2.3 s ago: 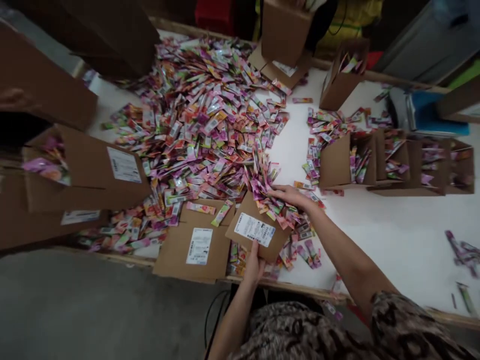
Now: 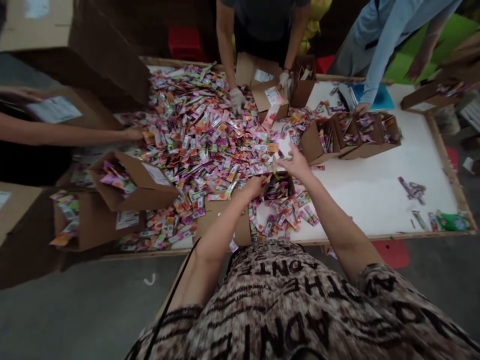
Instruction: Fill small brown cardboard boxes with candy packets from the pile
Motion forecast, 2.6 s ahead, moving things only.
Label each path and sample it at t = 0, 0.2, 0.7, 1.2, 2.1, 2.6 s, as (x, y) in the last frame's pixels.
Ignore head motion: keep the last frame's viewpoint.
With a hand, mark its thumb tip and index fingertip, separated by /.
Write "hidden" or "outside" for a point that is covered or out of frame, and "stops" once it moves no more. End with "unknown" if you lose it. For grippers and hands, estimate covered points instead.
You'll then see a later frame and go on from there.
small brown cardboard box with label: (275, 187) (271, 191) (272, 191) (270, 189) (273, 195) (338, 196)
handful of colorful candy packets: (275, 186) (270, 187) (273, 190) (273, 189) (271, 193) (349, 195)
left hand: (264, 187)/(267, 184) (269, 196)/(271, 190) (264, 197)/(266, 195) (270, 193)/(270, 190) (247, 195)/(247, 200) (313, 183)/(311, 182)
right hand: (277, 163)/(281, 153) (273, 198)/(273, 197) (276, 212)/(272, 198) (298, 200)/(302, 195) (278, 207)/(269, 194) (334, 211)/(333, 202)

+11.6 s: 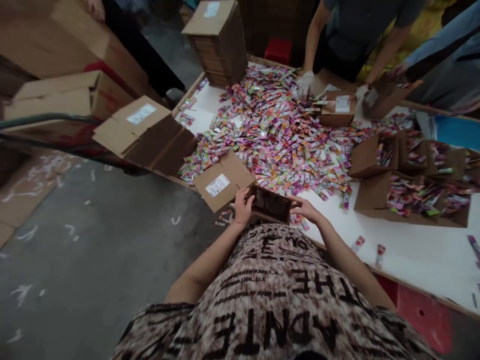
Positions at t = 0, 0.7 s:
left hand: (253, 194)/(251, 188) (264, 201)/(259, 191)

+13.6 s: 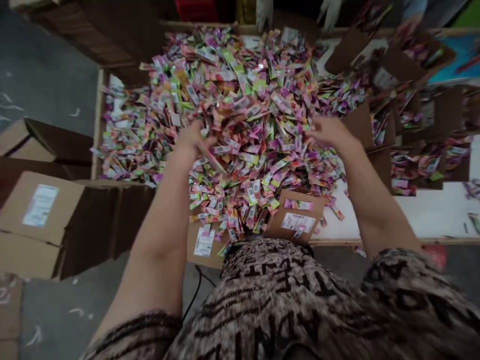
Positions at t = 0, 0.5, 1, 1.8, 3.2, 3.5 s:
small brown cardboard box with label: (296, 218) (302, 202) (331, 193) (330, 202) (329, 217) (317, 209)
left hand: (218, 145)/(207, 132) (271, 178)/(271, 184) (263, 166)/(268, 168) (320, 214)/(308, 176) (334, 234)/(334, 208) (324, 218)/(328, 199)
right hand: (317, 132)/(323, 132) (314, 187)/(314, 188) (355, 178)/(344, 187) (333, 209)/(330, 199) (334, 199)/(329, 194) (333, 183)/(330, 180)

